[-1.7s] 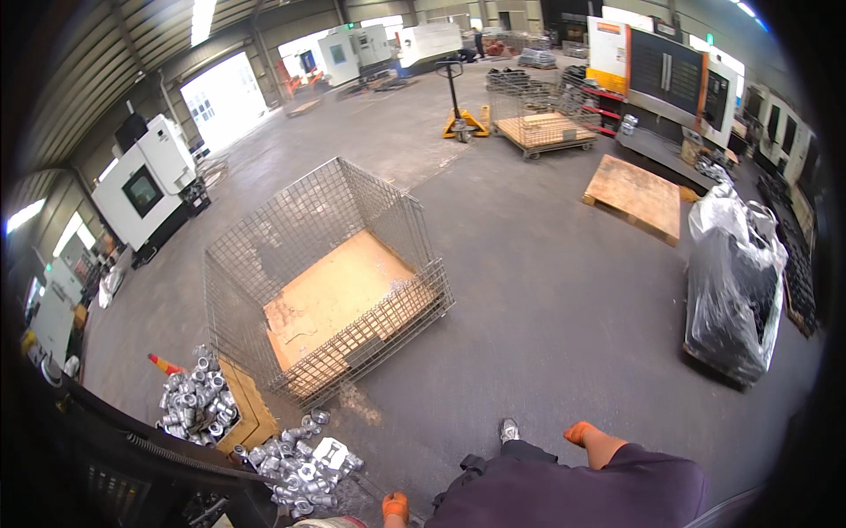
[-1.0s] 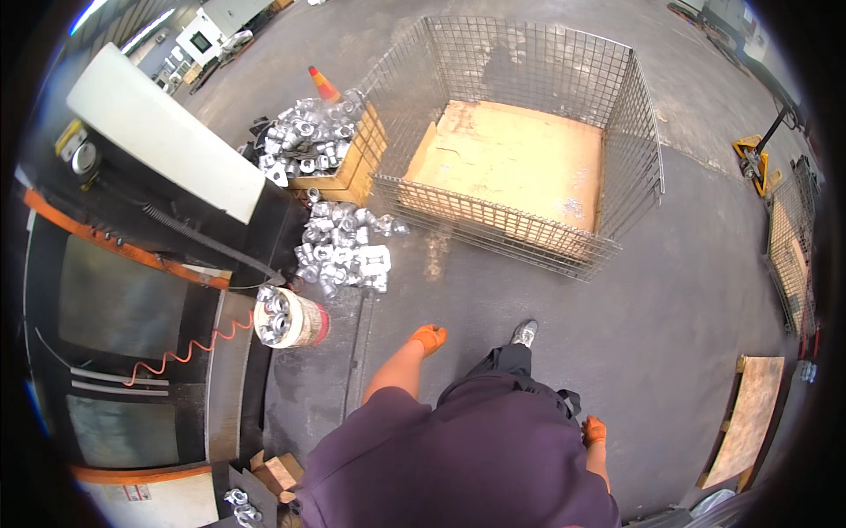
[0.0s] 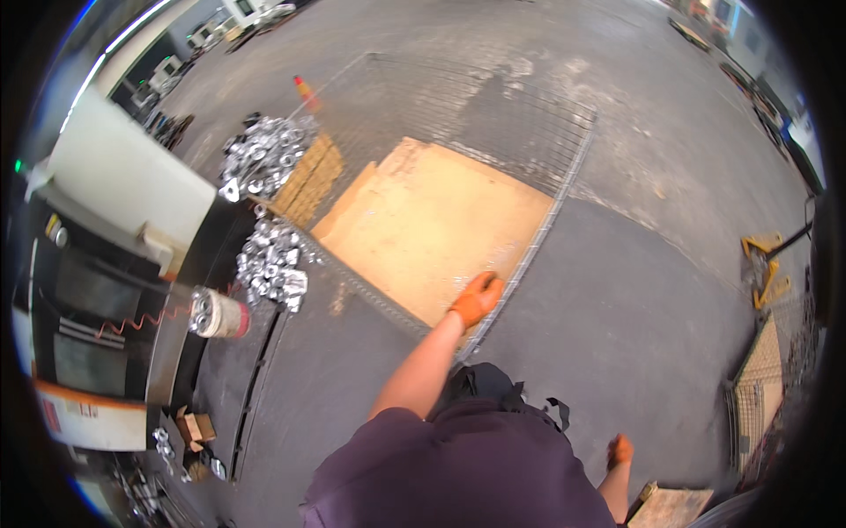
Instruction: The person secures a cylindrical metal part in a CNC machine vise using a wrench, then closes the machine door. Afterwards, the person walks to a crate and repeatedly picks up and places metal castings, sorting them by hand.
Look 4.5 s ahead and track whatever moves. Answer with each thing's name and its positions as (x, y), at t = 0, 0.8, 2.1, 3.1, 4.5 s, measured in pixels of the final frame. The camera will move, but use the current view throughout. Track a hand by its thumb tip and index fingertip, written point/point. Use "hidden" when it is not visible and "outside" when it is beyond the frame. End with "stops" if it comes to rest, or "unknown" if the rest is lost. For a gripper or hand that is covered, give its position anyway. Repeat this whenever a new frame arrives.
wire mesh cage with plywood base: (436, 211) (451, 185) (442, 153) (384, 131) (323, 144)
left hand: (499, 284)/(495, 276) (548, 92)/(527, 102) (472, 72)/(461, 83) (329, 99)/(332, 114) (306, 98)/(303, 105)
right hand: (619, 433)/(616, 439) (681, 249)/(681, 258) (497, 55)/(499, 58) (407, 51)/(411, 54) (259, 133)/(262, 130)

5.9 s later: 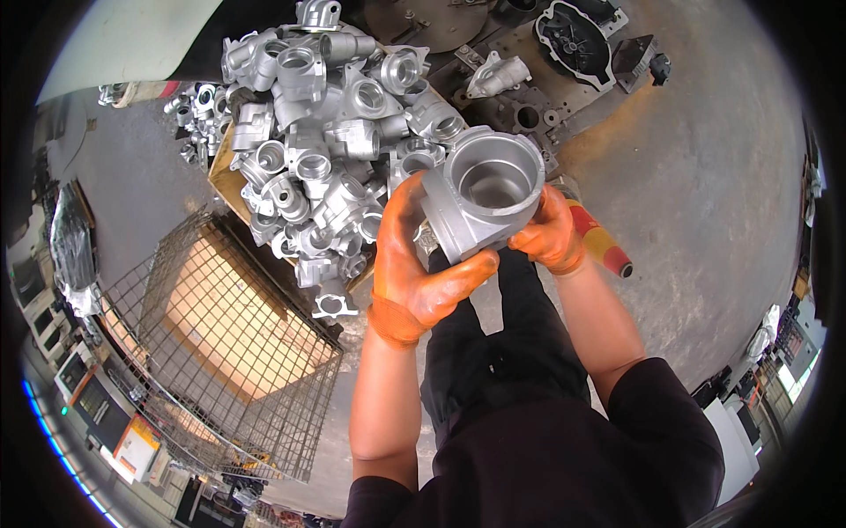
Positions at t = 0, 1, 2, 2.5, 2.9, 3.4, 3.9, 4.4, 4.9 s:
aluminium elbow casting: (478, 191) (452, 236) (434, 289) (409, 265) (414, 267) (442, 274) (455, 276) stops
flanged aluminium casting: (415, 164) (415, 164) (415, 178) (442, 180) (511, 169) (537, 93) (437, 64) (426, 57) hidden
left hand: (491, 257)/(451, 178) (467, 284)/(433, 212) (446, 303)/(418, 288) (423, 281)/(390, 259) (429, 286)/(397, 261) (456, 291)/(421, 270) (473, 290)/(438, 275) (471, 286)/(437, 274) (466, 290)/(431, 274)
right hand: (505, 235)/(488, 175) (487, 268)/(467, 229) (428, 190)/(433, 175) (476, 199)/(476, 184) (535, 190)/(539, 181) (550, 94)/(558, 91) (443, 70)/(447, 63) (435, 55)/(435, 49) (360, 127)/(376, 113)

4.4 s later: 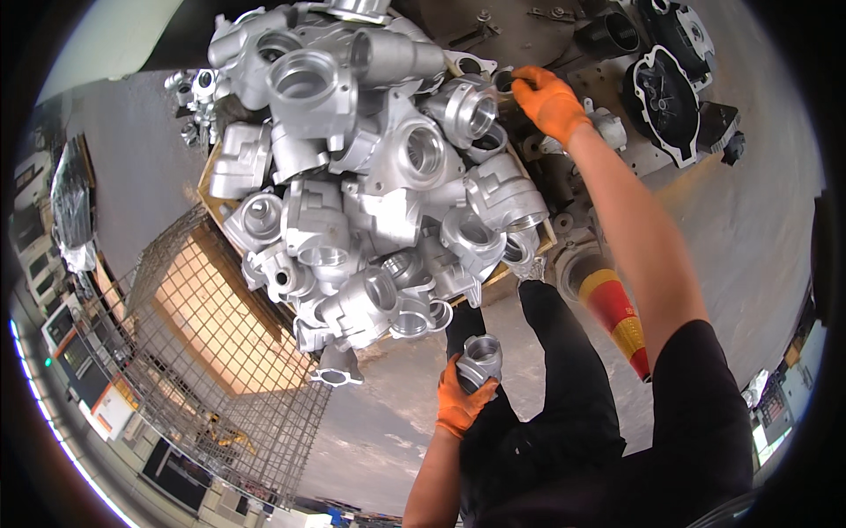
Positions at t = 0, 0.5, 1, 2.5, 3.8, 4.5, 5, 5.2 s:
flanged aluminium casting: (415, 149) (412, 143) (447, 177) hidden hidden hidden hidden hidden
flanged aluminium casting: (465, 110) (465, 110) (465, 110) (532, 81) hidden hidden hidden hidden
flanged aluminium casting: (311, 92) (311, 92) (311, 92) (311, 92) (543, 77) hidden hidden hidden
flanged aluminium casting: (394, 57) (394, 57) (394, 57) (394, 57) (394, 57) (378, 57) (517, 47) (540, 65)
right hand: (519, 86)/(517, 75) (401, 186)/(426, 162) (503, 194)/(496, 174) (551, 75)/(550, 57) (574, 75)/(570, 74) (412, 61)/(436, 19) (551, 74)/(558, 57) (565, 85)/(571, 76)

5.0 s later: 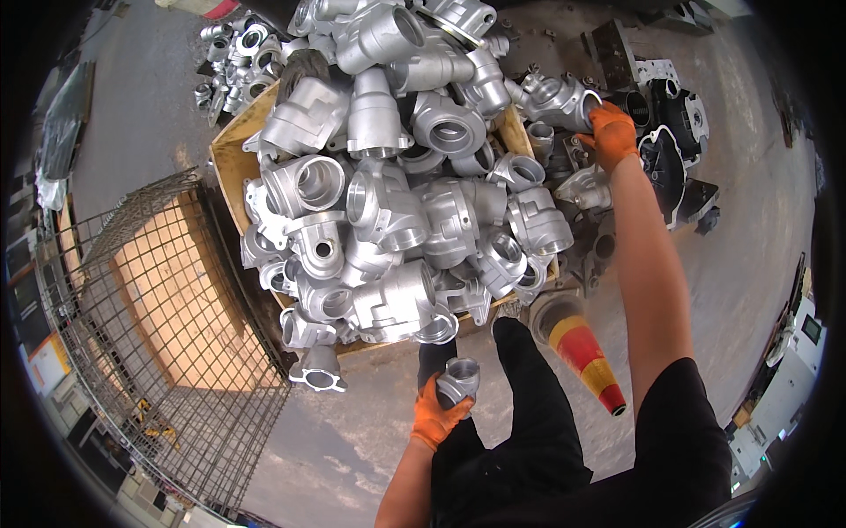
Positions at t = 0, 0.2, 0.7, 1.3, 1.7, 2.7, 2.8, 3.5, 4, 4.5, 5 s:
aluminium elbow casting: (457, 381) (457, 381) (458, 378) (451, 379) (453, 378) (462, 376) (461, 376) (445, 385) (431, 393) (424, 392) (392, 364)
flanged aluminium casting: (562, 103) (568, 122) hidden hidden hidden hidden hidden hidden hidden hidden hidden
flanged aluminium casting: (456, 16) (456, 16) (456, 16) (510, 20) (559, 90) hidden hidden hidden hidden hidden hidden
aluminium housing casting: (394, 301) (394, 301) (394, 301) (394, 301) (394, 301) (394, 301) (394, 301) (394, 301) (378, 289) (360, 313) (342, 317)
left hand: (471, 402)/(437, 373) (472, 400)/(437, 371) (473, 397)/(438, 369) (466, 397)/(432, 372) (467, 398)/(435, 371) (475, 396)/(441, 367) (475, 396)/(440, 368) (457, 406)/(426, 378) (444, 412)/(414, 384) (436, 414)/(404, 384) (409, 380)/(371, 352)
right hand: (581, 132)/(590, 119) (583, 144)/(589, 137) (534, 84)/(542, 80) (545, 22)/(548, 28) (570, 114)/(573, 110) (507, 70)/(500, 70) (487, 74)/(482, 71) (448, 328)/(453, 273) (414, 309)/(410, 279) (403, 300)/(397, 290) (371, 337)/(348, 296)

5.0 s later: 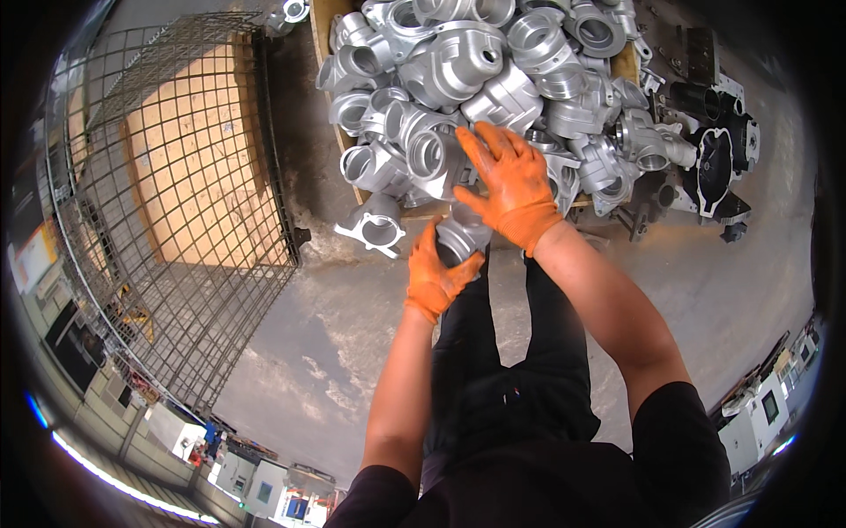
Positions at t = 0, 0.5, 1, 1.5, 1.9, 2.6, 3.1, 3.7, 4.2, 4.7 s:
aluminium elbow casting: (463, 235) (468, 253) (475, 268) (494, 267) (495, 264) (493, 271) (493, 273) (483, 275) (488, 275) (495, 278)
aluminium housing casting: (443, 156) (456, 173) (674, 103) hidden hidden hidden hidden hidden hidden hidden
aluminium housing casting: (545, 55) (545, 55) (545, 55) (545, 55) (555, 53) (645, 83) stops
aluminium housing casting: (584, 106) (584, 106) (584, 106) (584, 106) (584, 106) (584, 106) (584, 106) (602, 96) (629, 95) (606, 83)
left hand: (479, 257)/(438, 218) (484, 278)/(449, 236) (487, 290)/(453, 257) (508, 290)/(470, 256) (506, 289)/(469, 254) (507, 293)/(468, 260) (505, 296)/(471, 263) (496, 297)/(460, 265) (501, 297)/(466, 265) (508, 301)/(473, 265)
right hand: (465, 190)/(462, 132) (474, 184)/(473, 138) (683, 109)/(686, 106) (654, 86)/(655, 80) (574, 66)/(574, 34) (654, 91)/(657, 87) (625, 96)/(621, 89) (628, 104)/(619, 91) (654, 120)/(633, 106) (644, 82)/(630, 83)

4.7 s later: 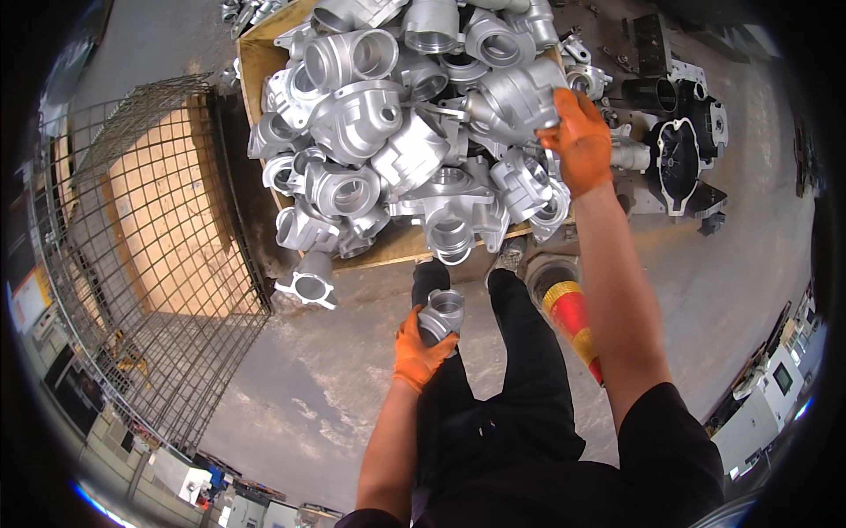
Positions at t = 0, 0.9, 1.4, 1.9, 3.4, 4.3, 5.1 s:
aluminium elbow casting: (440, 317) (424, 319) (412, 317) (414, 317) (420, 296) (394, 249) (401, 249)
aluminium housing casting: (513, 103) (509, 80) stops
domed aluminium casting: (356, 121) (356, 121) (363, 121) (351, 139) (624, 142) hidden hidden
flanged aluminium casting: (447, 218) (447, 218) (447, 218) (447, 218) (447, 218) (478, 216) (600, 108)
left hand: (454, 339)/(418, 306) (437, 340)/(403, 310) (426, 337)/(392, 309) (428, 338)/(394, 308) (451, 326)/(388, 285) (415, 265)/(370, 237) (417, 265)/(378, 243)
right hand: (559, 90)/(550, 94) (353, 68)/(389, 53) (367, 126)/(437, 89) (353, 165)/(388, 117) (627, 111)/(639, 115) (491, 226)/(497, 222) (603, 138)/(600, 134)

